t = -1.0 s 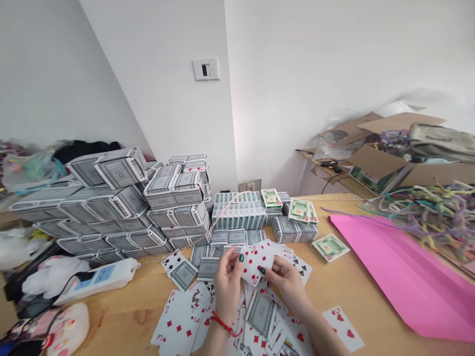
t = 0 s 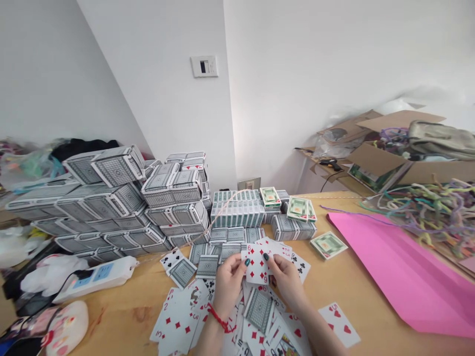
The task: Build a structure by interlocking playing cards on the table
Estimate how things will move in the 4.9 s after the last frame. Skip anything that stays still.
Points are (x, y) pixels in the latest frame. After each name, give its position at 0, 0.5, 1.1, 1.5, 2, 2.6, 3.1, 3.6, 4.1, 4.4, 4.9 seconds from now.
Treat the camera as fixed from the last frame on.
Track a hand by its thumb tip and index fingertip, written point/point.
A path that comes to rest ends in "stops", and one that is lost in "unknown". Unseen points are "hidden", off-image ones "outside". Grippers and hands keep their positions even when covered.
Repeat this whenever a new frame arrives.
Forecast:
left hand: (247, 263)/(250, 256) (251, 268)/(251, 261) (248, 263)/(250, 256) (249, 264)/(251, 256) (250, 264)/(251, 257) (244, 261)/(247, 258) (247, 267)/(251, 266) (249, 269)/(254, 264) (253, 268)/(254, 267) (250, 264)/(247, 276) (245, 262)/(251, 271)
right hand: (268, 256)/(277, 274) (268, 255)/(277, 273) (262, 260)/(275, 275) (262, 262)/(276, 275) (262, 262)/(279, 274) (265, 262)/(274, 274) (264, 263)/(267, 272) (263, 264)/(268, 274) (262, 265)/(268, 275) (260, 267)/(267, 277) (263, 261)/(270, 274)

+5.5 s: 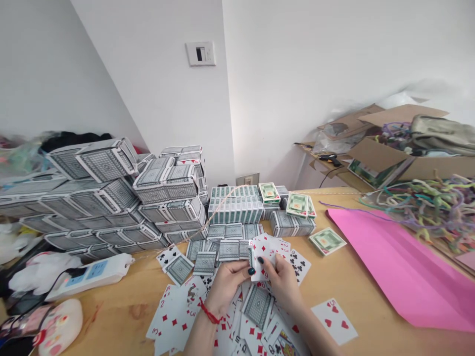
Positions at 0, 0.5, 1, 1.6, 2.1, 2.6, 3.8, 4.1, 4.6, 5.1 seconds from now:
red diamonds playing card: (260, 260) (260, 263) (259, 260) (258, 265) (259, 264) (255, 265) (262, 260) (262, 261) (261, 260) (255, 251)
left hand: (257, 271)/(261, 265) (260, 273)/(258, 277) (257, 269)/(258, 273) (252, 268)/(256, 270) (251, 268)/(247, 276) (246, 259)/(248, 265) (256, 264)/(257, 270) (258, 265)/(254, 279) (258, 267)/(254, 282) (248, 263)/(242, 279)
right hand: (262, 258)/(275, 272) (265, 259)/(275, 275) (264, 258)/(276, 273) (262, 260)/(274, 276) (262, 259)/(272, 273) (260, 260)/(266, 272) (265, 255)/(270, 265) (265, 256)/(272, 267) (263, 258)/(266, 259) (256, 273)/(254, 275)

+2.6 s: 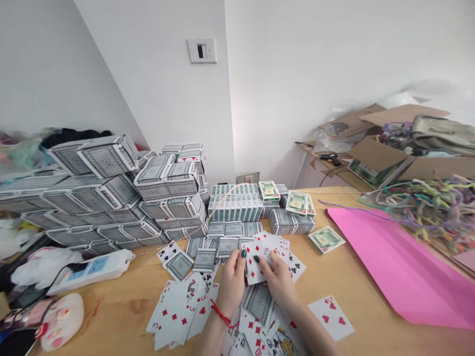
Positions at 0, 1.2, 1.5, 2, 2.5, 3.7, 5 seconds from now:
red diamonds playing card: (254, 262) (261, 258) (262, 258) (260, 257) (254, 248) (258, 254) (254, 259)
left hand: (245, 256)/(247, 262) (255, 261)/(257, 267) (257, 262)/(253, 276) (257, 264)/(253, 278) (248, 260)/(241, 276) (253, 264)/(244, 280) (241, 260)/(235, 277)
right hand: (259, 257)/(265, 269) (264, 253)/(269, 262) (264, 253)/(271, 264) (263, 255)/(265, 257) (255, 269)/(253, 271) (255, 275)/(262, 287) (249, 282)/(258, 299)

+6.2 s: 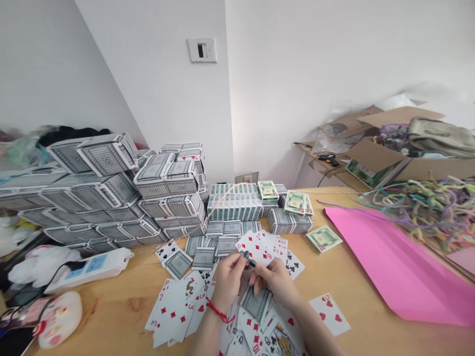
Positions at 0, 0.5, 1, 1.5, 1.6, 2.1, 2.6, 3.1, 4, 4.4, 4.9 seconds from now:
red diamonds playing card: (255, 249) (255, 256) (254, 254) (249, 253) (249, 254) (254, 260) (240, 261) (250, 265) (253, 268) (256, 259) (247, 231)
left hand: (245, 256)/(241, 273) (247, 259)/(239, 274) (245, 259)/(243, 276) (239, 257)/(242, 268) (238, 256)/(241, 266) (250, 264)/(249, 270) (251, 260)/(249, 260) (241, 259)/(243, 249) (244, 259)/(248, 249) (245, 248)/(250, 243) (232, 217)/(244, 221)
right hand: (252, 260)/(252, 282) (266, 252)/(261, 261) (265, 253)/(258, 252) (264, 253)/(255, 258) (264, 256)/(255, 260) (255, 261)/(262, 266) (252, 272)/(256, 280) (259, 260)/(255, 255) (261, 262)/(259, 256) (264, 246)/(262, 242) (261, 202)/(249, 206)

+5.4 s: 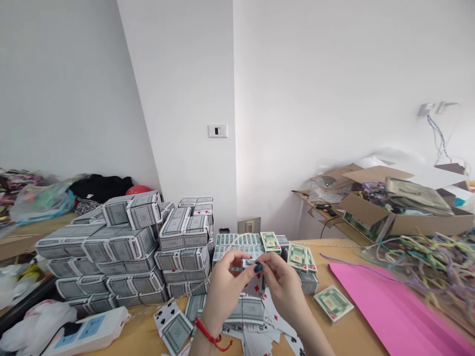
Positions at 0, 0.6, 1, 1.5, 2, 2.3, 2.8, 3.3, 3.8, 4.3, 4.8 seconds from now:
red diamonds playing card: (254, 279) (257, 265) (252, 274) (254, 297) (261, 277) (260, 275) (264, 271) (266, 276) (263, 288) (260, 284) (254, 272)
left hand: (252, 266)/(250, 258) (260, 270)/(257, 262) (243, 269)/(239, 282) (247, 277)/(256, 275) (248, 270)/(254, 264) (248, 266)/(253, 264) (253, 264)/(256, 259) (256, 266)/(259, 260) (252, 275)/(259, 282) (260, 268)/(255, 281) (248, 266)/(255, 258)
right hand: (261, 262)/(259, 270) (273, 261)/(271, 266) (262, 273)/(259, 254) (260, 282)/(264, 291) (273, 270)/(277, 280) (273, 268)/(272, 269) (275, 266)/(271, 260) (275, 269)/(273, 266) (274, 267)/(266, 269) (266, 269)/(265, 278) (258, 275)/(257, 271)

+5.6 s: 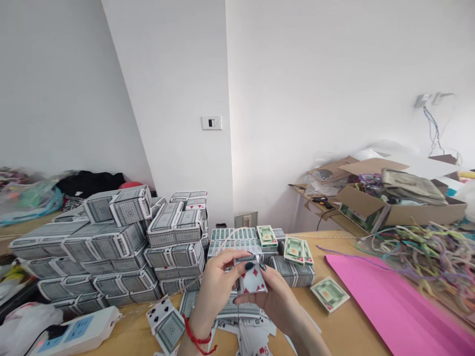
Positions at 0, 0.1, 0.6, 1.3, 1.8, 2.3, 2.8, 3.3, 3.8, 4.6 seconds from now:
red diamonds playing card: (252, 277) (254, 278) (261, 271) (260, 267) (258, 265) (256, 267) (259, 271) (265, 264) (254, 272) (251, 268)
left hand: (248, 261)/(252, 258) (249, 263)/(253, 258) (243, 259)/(244, 259) (257, 286)/(254, 286) (247, 281)/(253, 277) (246, 278)/(258, 269) (251, 286)/(257, 291) (260, 278)/(252, 279) (264, 294)/(268, 279) (246, 292)/(249, 257)
right hand: (260, 267)/(243, 272) (260, 265)/(247, 273) (268, 255)/(254, 261) (265, 257)/(267, 270) (261, 258)/(266, 261) (258, 262)/(260, 254) (261, 266)/(256, 261) (257, 272)/(261, 252) (257, 292)/(253, 260) (254, 282)/(257, 246)

